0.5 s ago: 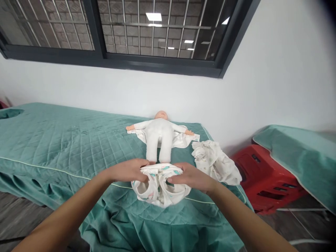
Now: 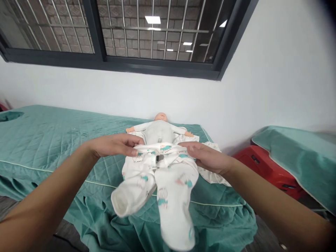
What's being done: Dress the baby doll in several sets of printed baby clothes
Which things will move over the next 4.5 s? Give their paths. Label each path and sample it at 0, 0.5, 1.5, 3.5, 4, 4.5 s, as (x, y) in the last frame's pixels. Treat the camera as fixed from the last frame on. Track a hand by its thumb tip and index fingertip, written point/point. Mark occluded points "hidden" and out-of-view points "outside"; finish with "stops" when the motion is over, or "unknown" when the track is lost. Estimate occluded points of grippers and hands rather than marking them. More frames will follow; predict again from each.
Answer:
baby doll: (159, 131) (159, 131) (159, 131) (122, 120) (104, 119) (103, 119)
teal-print baby pants: (162, 178) (160, 153) (148, 113) (143, 156) stops
white baby shirt: (186, 139) (186, 139) (186, 139) (186, 139) (186, 139) (172, 142)
left hand: (140, 154)/(141, 155) (159, 115)/(150, 115) (141, 73)/(133, 73) (122, 118)/(127, 122) (101, 119)/(104, 124) (119, 134)/(120, 128)
right hand: (183, 147)/(176, 157) (179, 149)/(179, 150) (168, 90)/(149, 91) unknown

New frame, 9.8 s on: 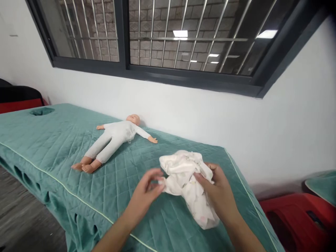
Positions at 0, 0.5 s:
cream printed baby shirt: (188, 181) (175, 177)
cream printed baby pants: (202, 206) (185, 200)
left hand: (163, 188)/(163, 176) (166, 161)/(163, 154)
right hand: (197, 171)/(200, 168) (179, 166)/(178, 163)

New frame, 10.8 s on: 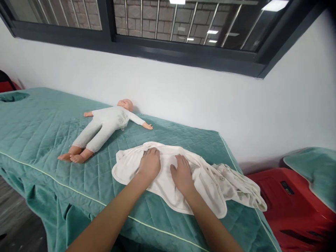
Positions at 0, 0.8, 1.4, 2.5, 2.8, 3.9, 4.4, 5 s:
cream printed baby shirt: (167, 175) (170, 159) (170, 160) (169, 158) (168, 156) (170, 159) (172, 159) (176, 161)
left hand: (158, 157)/(160, 154) (162, 141)/(160, 132) (162, 139)/(157, 133) (165, 149)/(158, 141) (163, 165)/(159, 154) (124, 129)/(124, 131) (126, 131)/(126, 126) (132, 139)/(132, 136)
right hand: (174, 166)/(174, 157) (179, 146)/(184, 139) (177, 147)/(184, 141) (173, 155)/(180, 148) (168, 175)/(173, 160) (159, 137)/(159, 134) (158, 140)/(156, 134) (165, 140)/(164, 134)

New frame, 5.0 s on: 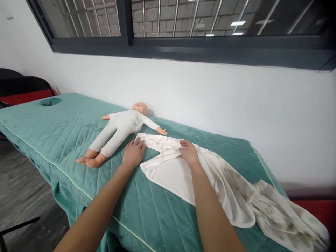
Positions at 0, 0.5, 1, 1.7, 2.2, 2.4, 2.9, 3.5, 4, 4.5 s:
left hand: (145, 145)/(146, 142) (150, 177)/(160, 165) (149, 171)/(152, 167) (166, 192)/(175, 181) (168, 176)/(170, 175) (143, 161)/(139, 157) (160, 169)/(163, 160) (163, 170)/(165, 163) (162, 170)/(165, 165) (162, 170)/(164, 166)
right hand: (181, 149)/(179, 141) (178, 149)/(178, 144) (179, 149)/(178, 142) (182, 150)/(185, 146) (184, 146)/(184, 146) (176, 144)/(174, 138) (167, 153)/(173, 143) (230, 170)/(234, 171) (249, 169)/(246, 167) (248, 174)/(254, 179)

